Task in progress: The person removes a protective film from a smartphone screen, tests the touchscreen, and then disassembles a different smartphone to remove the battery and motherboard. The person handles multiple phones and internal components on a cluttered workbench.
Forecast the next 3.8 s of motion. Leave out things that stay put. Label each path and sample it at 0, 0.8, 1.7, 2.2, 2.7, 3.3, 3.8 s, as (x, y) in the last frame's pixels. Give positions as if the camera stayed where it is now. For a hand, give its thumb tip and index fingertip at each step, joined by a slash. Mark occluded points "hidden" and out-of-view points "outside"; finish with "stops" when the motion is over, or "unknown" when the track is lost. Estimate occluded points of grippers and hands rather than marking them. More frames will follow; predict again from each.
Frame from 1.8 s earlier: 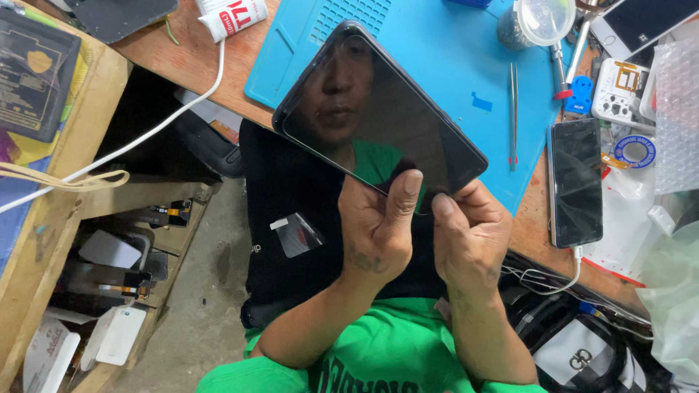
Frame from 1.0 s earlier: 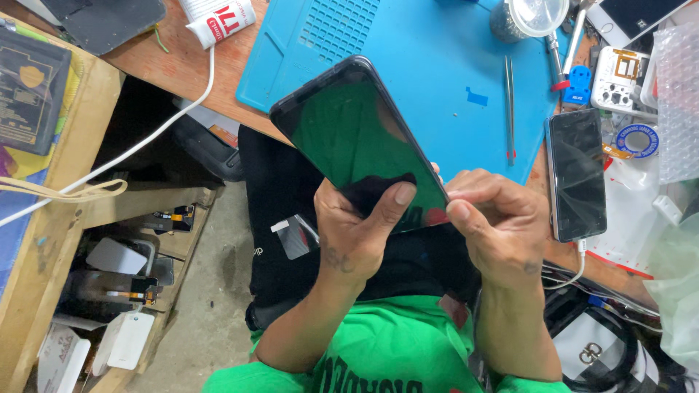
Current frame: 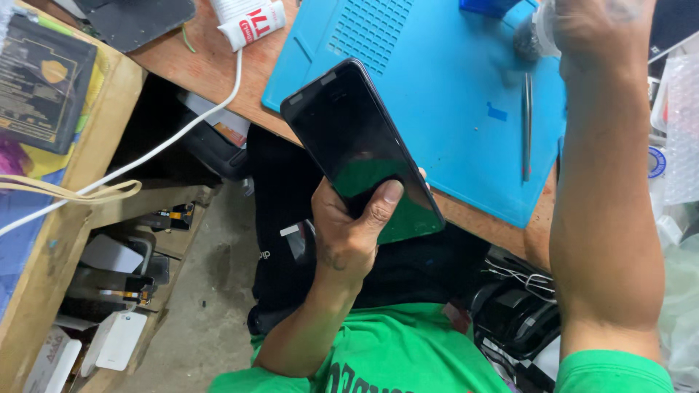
black smartphone: (363, 151) (374, 138) (414, 144) (410, 148) (422, 156) (433, 161) (445, 180)
left hand: (397, 186)/(398, 166) (407, 177)/(400, 152) (434, 187)/(418, 150) (428, 189)/(416, 161) (454, 210)/(432, 155) (460, 214)/(444, 160) (451, 243)/(454, 149)
right hand: outside (505, 192)/(506, 181) (459, 227)/(470, 218) (455, 233)/(464, 219) (454, 241)/(470, 240) (495, 211)/(494, 199) (439, 237)/(454, 231)

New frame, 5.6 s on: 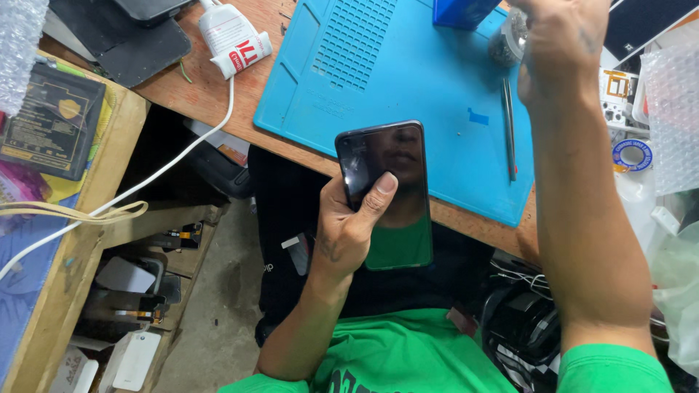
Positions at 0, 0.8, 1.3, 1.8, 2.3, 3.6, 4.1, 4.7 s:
black smartphone: (389, 194) (407, 211) (400, 214) (406, 217) (404, 210) (422, 259) (421, 255) (411, 239)
left hand: (389, 179)/(398, 180) (413, 197)/(417, 181) (410, 193)/(409, 179) (419, 201)/(412, 186) (416, 206)/(410, 184) (421, 254)/(426, 260) (412, 248)/(427, 254) (405, 204)/(424, 207)
right hand: outside (479, 189)/(487, 178) (466, 186)/(477, 179) (446, 186)/(468, 173) (443, 189)/(464, 176) (440, 252)/(437, 234) (441, 228)/(428, 223) (462, 207)/(448, 197)

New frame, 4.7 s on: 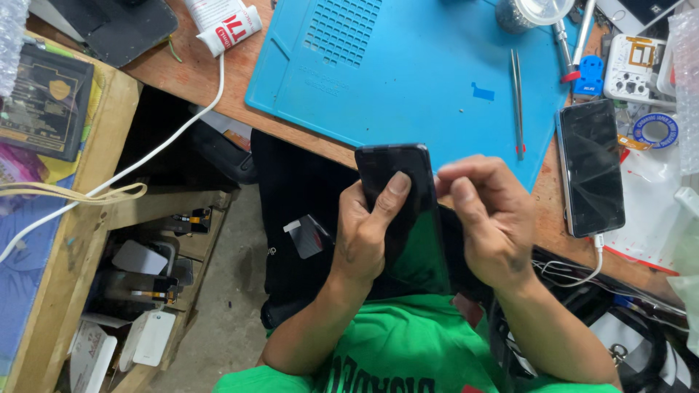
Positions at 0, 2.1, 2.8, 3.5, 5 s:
black smartphone: (406, 218) (371, 144) (394, 157) (398, 154) (426, 184)
left hand: (400, 182)/(421, 185) (390, 159)/(394, 137) (413, 182)/(407, 153) (416, 182)/(410, 154) (435, 192)/(443, 166)

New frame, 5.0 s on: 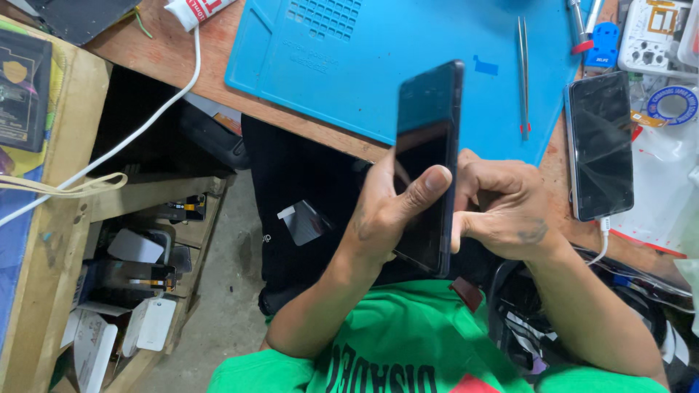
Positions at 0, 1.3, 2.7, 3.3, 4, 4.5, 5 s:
black smartphone: (428, 166) (422, 184) (404, 180) (412, 184) (399, 206) (417, 234) (419, 230)
left hand: (436, 174)/(446, 145) (425, 163)/(439, 155) (402, 160)/(410, 172) (418, 172)/(423, 172) (428, 195)/(424, 185) (436, 216)/(432, 226) (431, 199)/(435, 212)
right hand: (443, 233)/(460, 220) outside (486, 156)/(493, 147) (464, 162)/(485, 151) (458, 201)/(464, 188) (451, 217)/(473, 204) (459, 193)/(450, 157)

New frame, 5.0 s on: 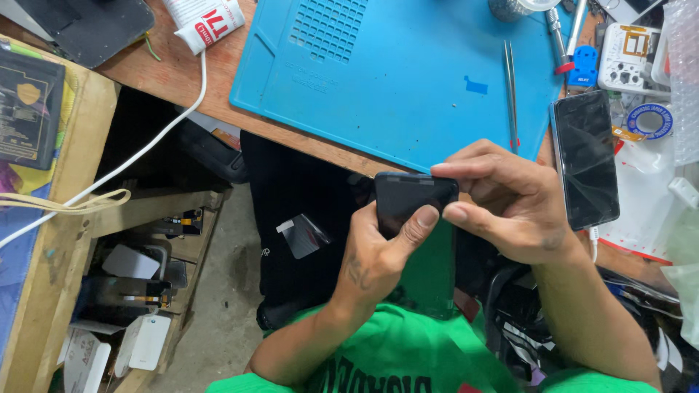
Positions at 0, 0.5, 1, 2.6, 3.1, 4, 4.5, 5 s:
black smartphone: (418, 242) (418, 249) (407, 228) (365, 196) (372, 192) (394, 196) stops
left hand: (430, 212)/(433, 225) (436, 221)/(428, 237) (408, 203)/(419, 199) (376, 198)/(376, 179) (384, 194)/(385, 165) (422, 212)/(409, 177) stops
right hand: (456, 206)/(447, 171) (479, 149)/(470, 175) (484, 170)/(470, 174) unknown

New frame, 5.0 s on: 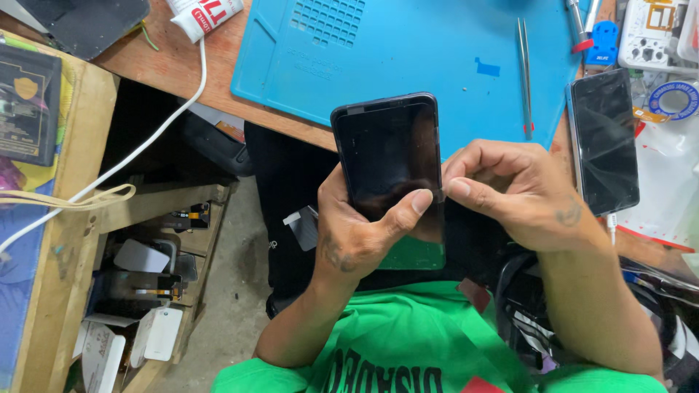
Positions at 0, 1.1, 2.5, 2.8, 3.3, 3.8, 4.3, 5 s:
black smartphone: (393, 180) (454, 263) (400, 164) (367, 149) (357, 141) (368, 146) (398, 162) (397, 178)
left hand: (424, 196)/(413, 168) (481, 308)/(471, 244) (422, 182)/(416, 186) (388, 164)/(389, 162) (381, 155)/(383, 156) (387, 161)/(391, 158) (405, 173)/(413, 160) (432, 199)/(424, 183)
right hand: (458, 184)/(450, 186) (479, 264)/(442, 197) outside unknown

